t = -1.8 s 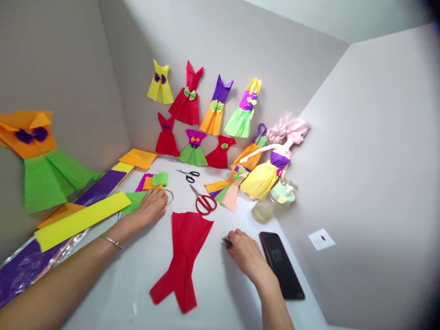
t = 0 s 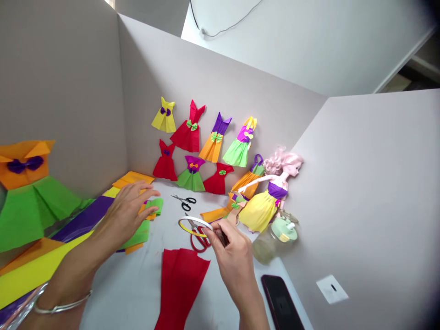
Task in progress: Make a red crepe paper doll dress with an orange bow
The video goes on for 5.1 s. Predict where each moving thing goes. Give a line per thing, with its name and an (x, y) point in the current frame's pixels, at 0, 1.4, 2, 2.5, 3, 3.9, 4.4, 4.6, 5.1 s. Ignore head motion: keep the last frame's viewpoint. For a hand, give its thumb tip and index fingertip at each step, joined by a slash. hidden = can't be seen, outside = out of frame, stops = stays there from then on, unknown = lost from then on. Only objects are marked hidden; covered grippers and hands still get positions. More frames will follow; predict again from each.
thin roll of double-sided tape: (195, 226) (200, 236) (199, 232) (206, 234) (202, 228) (196, 225) stops
orange thread snips: (221, 237) (233, 250) (232, 246) (231, 251) (222, 250) (220, 246) (227, 242) stops
left hand: (162, 204)/(160, 199) (188, 239)/(197, 245) (197, 237)/(194, 240) (202, 239)/(197, 246) (202, 240)/(199, 249) (199, 236)/(196, 246) (196, 231)/(196, 239) (196, 234)/(197, 243) (199, 236)/(200, 245)
right hand: (208, 228)/(212, 241) (207, 245)/(207, 253) (210, 236)/(206, 241) (211, 240)/(202, 242) (210, 245)/(199, 243) (212, 238)/(200, 234) (212, 231)/(207, 231) (214, 235)/(205, 234) (213, 237)/(210, 241)

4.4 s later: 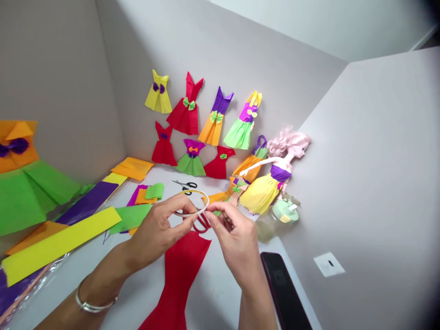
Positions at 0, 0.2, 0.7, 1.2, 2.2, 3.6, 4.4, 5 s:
thin roll of double-sided tape: (192, 203) (192, 201) (193, 203) (195, 201) (199, 211) (193, 214) (197, 217) (196, 212)
orange thread snips: (225, 223) (222, 223) (223, 223) (229, 221) (219, 220) (218, 214) (208, 218) (201, 222)
left hand: (194, 213)/(194, 220) (195, 215)/(195, 223) (198, 217)/(198, 226) (195, 212)/(196, 217) (196, 218)/(207, 208) (191, 204)/(189, 204) (193, 210)/(192, 211) (192, 211)/(189, 211)
right hand: (211, 212)/(206, 212) (213, 216)/(204, 215) (213, 218)/(209, 222) (209, 214)/(210, 219) (201, 219)/(204, 223) (211, 213)/(213, 211) (199, 220)/(205, 218) (192, 225)/(197, 217)

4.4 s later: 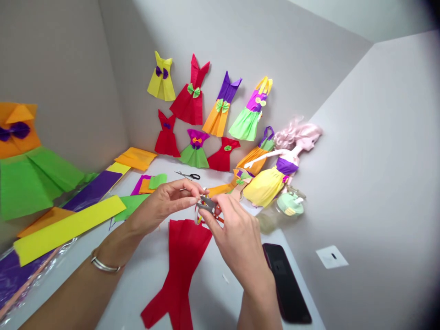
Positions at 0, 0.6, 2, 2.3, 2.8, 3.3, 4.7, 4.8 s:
thin roll of double-sided tape: (201, 208) (200, 203) (232, 284) stops
orange thread snips: (213, 209) (206, 212) (243, 265) stops
small white piece of tape: hidden hidden (194, 259) (187, 260) (185, 260) (179, 264) (183, 266) (183, 266)
left hand: (199, 200)/(197, 201) (198, 201)/(195, 201) (192, 257)/(192, 259) (185, 260)/(190, 257) (171, 261)/(179, 264) (171, 261)/(172, 265) (164, 259)/(179, 265) (164, 258)/(179, 264)
right hand: (204, 210)/(210, 209) (197, 216)/(202, 207) (196, 252)/(185, 267) (191, 260)/(191, 266) (189, 261)/(187, 268) (185, 266)/(183, 273) (201, 264)/(188, 253) (200, 264)/(186, 255)

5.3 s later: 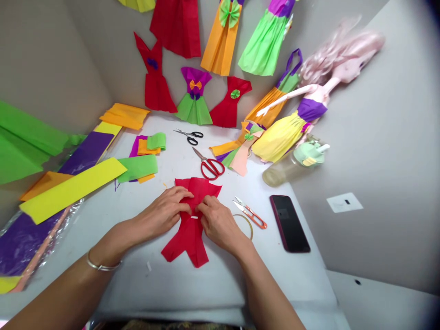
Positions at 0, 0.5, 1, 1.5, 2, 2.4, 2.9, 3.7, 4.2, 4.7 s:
left hand: (176, 212)/(189, 217) (176, 210)/(188, 217) (176, 211)/(188, 217) (175, 210)/(188, 217) (176, 210)/(189, 217) (186, 209)/(192, 213) (190, 215)/(194, 216) stops
right hand: (206, 214)/(198, 216) (206, 214)/(202, 220) (203, 216)/(202, 222) (204, 217)/(201, 222) (203, 219)/(201, 223) (201, 218)/(200, 219) (201, 218)/(197, 218) (199, 220)/(196, 218) (196, 220)/(194, 219) (195, 221)/(193, 220)

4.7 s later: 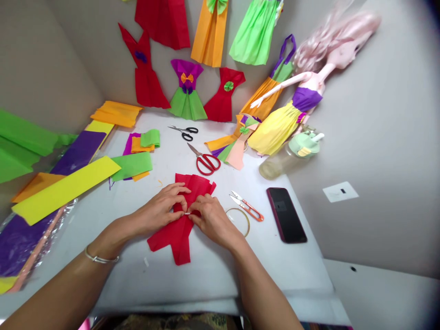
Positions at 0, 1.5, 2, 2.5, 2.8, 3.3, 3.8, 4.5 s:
left hand: (184, 211)/(184, 213) (182, 210)/(184, 213) (183, 211)/(185, 214) (182, 211)/(188, 214) (184, 211)/(188, 214) (176, 206)/(183, 203) (171, 207)/(185, 212) (172, 207)/(187, 214)

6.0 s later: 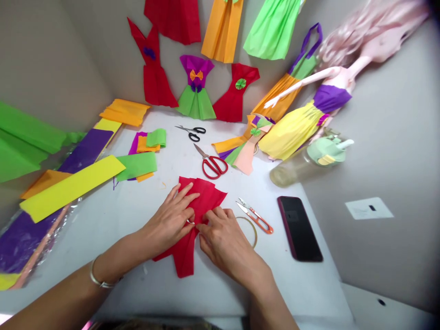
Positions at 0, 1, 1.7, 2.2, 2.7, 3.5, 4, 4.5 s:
right hand: (202, 233)/(199, 236) (203, 233)/(202, 236) (203, 233)/(202, 236) (200, 231)/(195, 226) (202, 232)/(199, 232) stops

